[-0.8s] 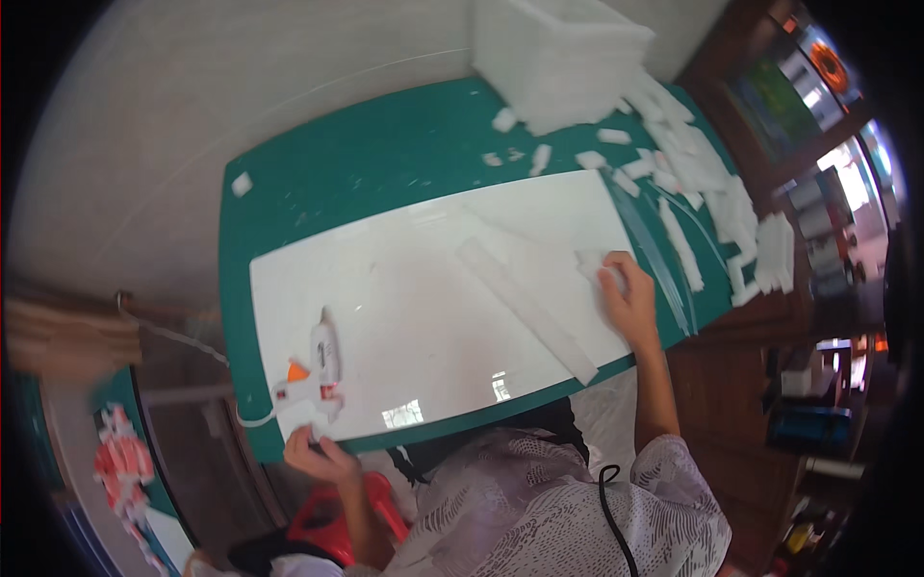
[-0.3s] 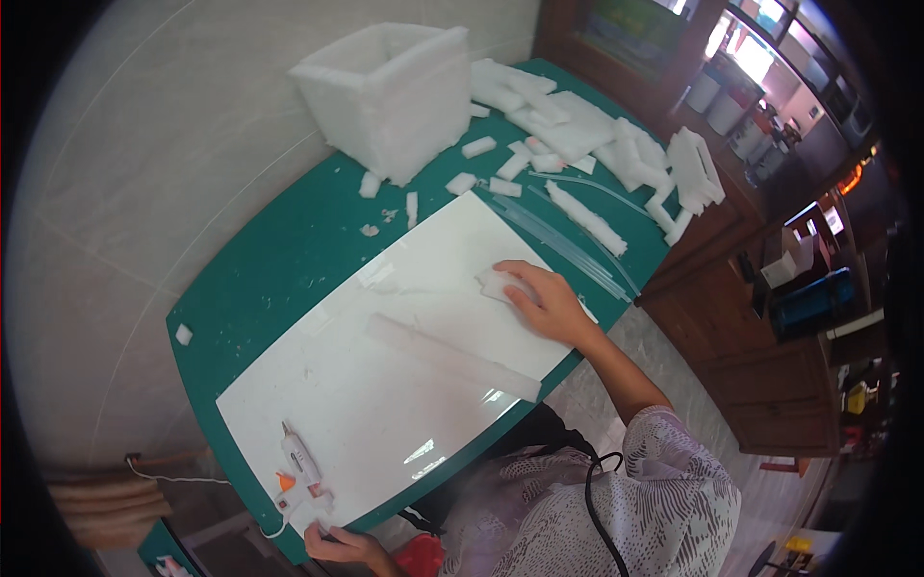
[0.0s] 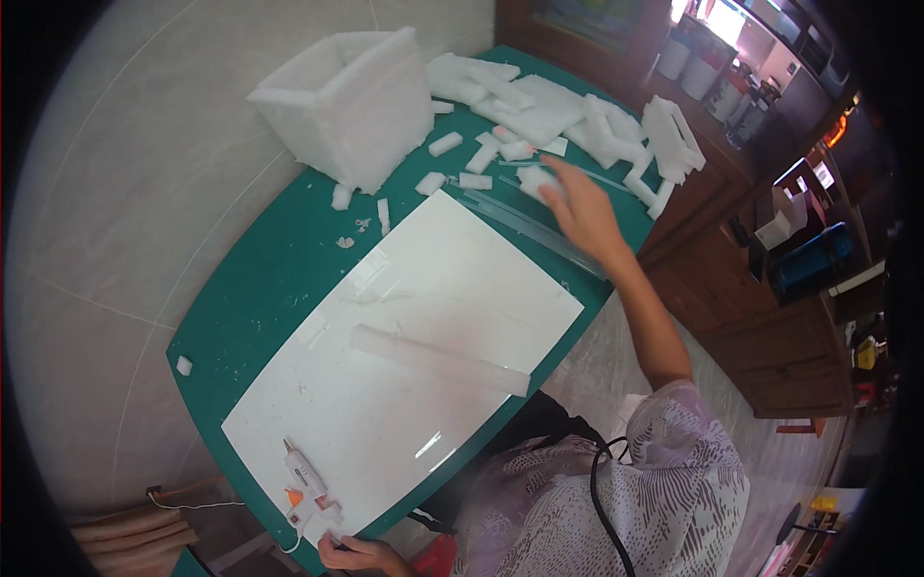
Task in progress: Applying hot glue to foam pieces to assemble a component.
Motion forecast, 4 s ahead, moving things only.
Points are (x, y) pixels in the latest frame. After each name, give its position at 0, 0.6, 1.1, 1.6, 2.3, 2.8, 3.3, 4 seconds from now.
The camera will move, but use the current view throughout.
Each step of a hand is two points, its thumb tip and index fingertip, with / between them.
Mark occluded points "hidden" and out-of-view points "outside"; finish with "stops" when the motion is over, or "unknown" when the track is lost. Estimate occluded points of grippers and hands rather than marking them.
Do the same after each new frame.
short white foam piece: (512, 239) (569, 158) (564, 170) stops
bunch of translucent glue sticks: (534, 229) (534, 229) (534, 229) (533, 227) (537, 200) (588, 183) (605, 187) (539, 205)
right hand: (545, 193)/(544, 162) (550, 206)/(559, 159) (547, 232)/(557, 213) (542, 243)/(543, 217) (528, 205)/(532, 203) (553, 182)/(564, 207) (574, 178)/(576, 207) (554, 200)/(558, 223)

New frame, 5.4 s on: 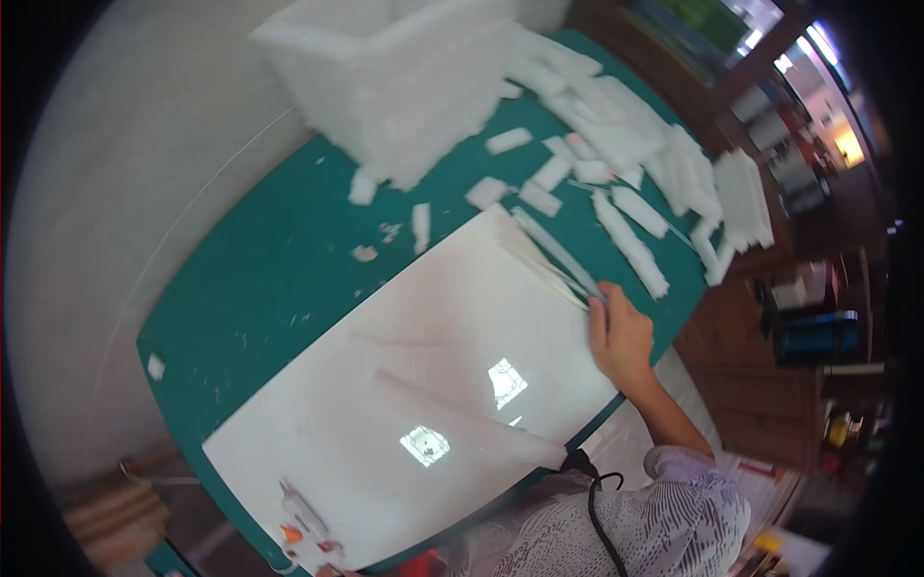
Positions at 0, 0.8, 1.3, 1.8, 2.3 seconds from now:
bunch of translucent glue sticks: (580, 286) (570, 295) (581, 291) (564, 313) (550, 333)
left hand: (327, 554)/(304, 552) (277, 515)/(258, 507) (280, 522)/(264, 515) (303, 537)/(288, 534) outside/(332, 572)
right hand: (595, 303)/(600, 291) (579, 309)/(590, 314) (588, 300)/(597, 279) (568, 319)/(589, 325) (558, 338)/(579, 349)

